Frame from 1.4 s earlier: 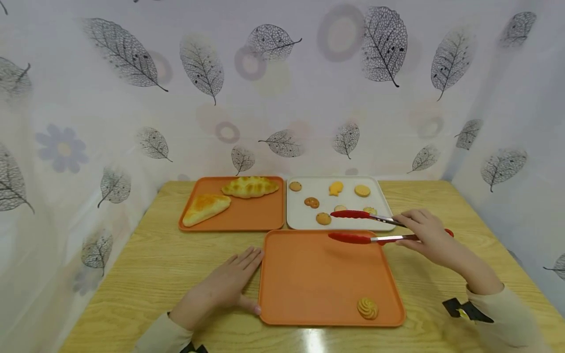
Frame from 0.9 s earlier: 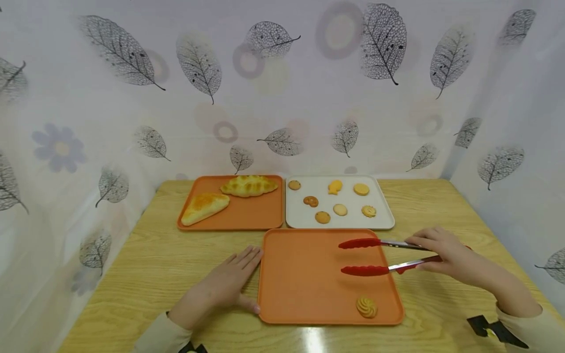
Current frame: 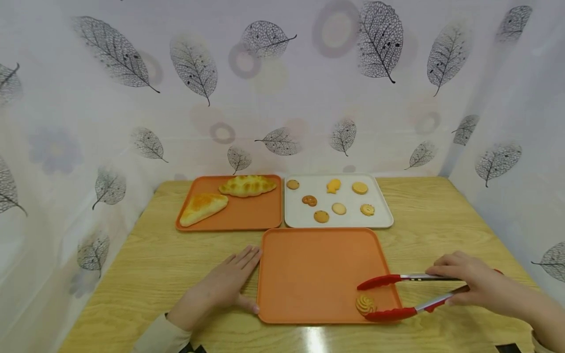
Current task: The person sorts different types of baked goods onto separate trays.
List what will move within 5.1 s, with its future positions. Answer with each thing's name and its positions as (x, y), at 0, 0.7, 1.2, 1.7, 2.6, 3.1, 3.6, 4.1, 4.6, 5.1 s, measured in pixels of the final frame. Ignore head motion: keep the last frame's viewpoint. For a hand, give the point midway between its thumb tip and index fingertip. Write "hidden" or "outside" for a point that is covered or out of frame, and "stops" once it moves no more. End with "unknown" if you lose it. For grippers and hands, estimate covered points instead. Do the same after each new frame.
red-tipped metal tongs: (418, 293) (413, 285) (402, 257) (385, 220) (351, 184) (345, 188) (349, 188) (373, 192) (412, 204) (442, 217)
swirled butter cookie: (365, 304) (359, 293) (350, 262) (335, 224) (315, 183) (312, 186) stops
right hand: (434, 290) (429, 283) (418, 258) (397, 221) (362, 186) (353, 189) (357, 190) (384, 198) (425, 213) (453, 224)

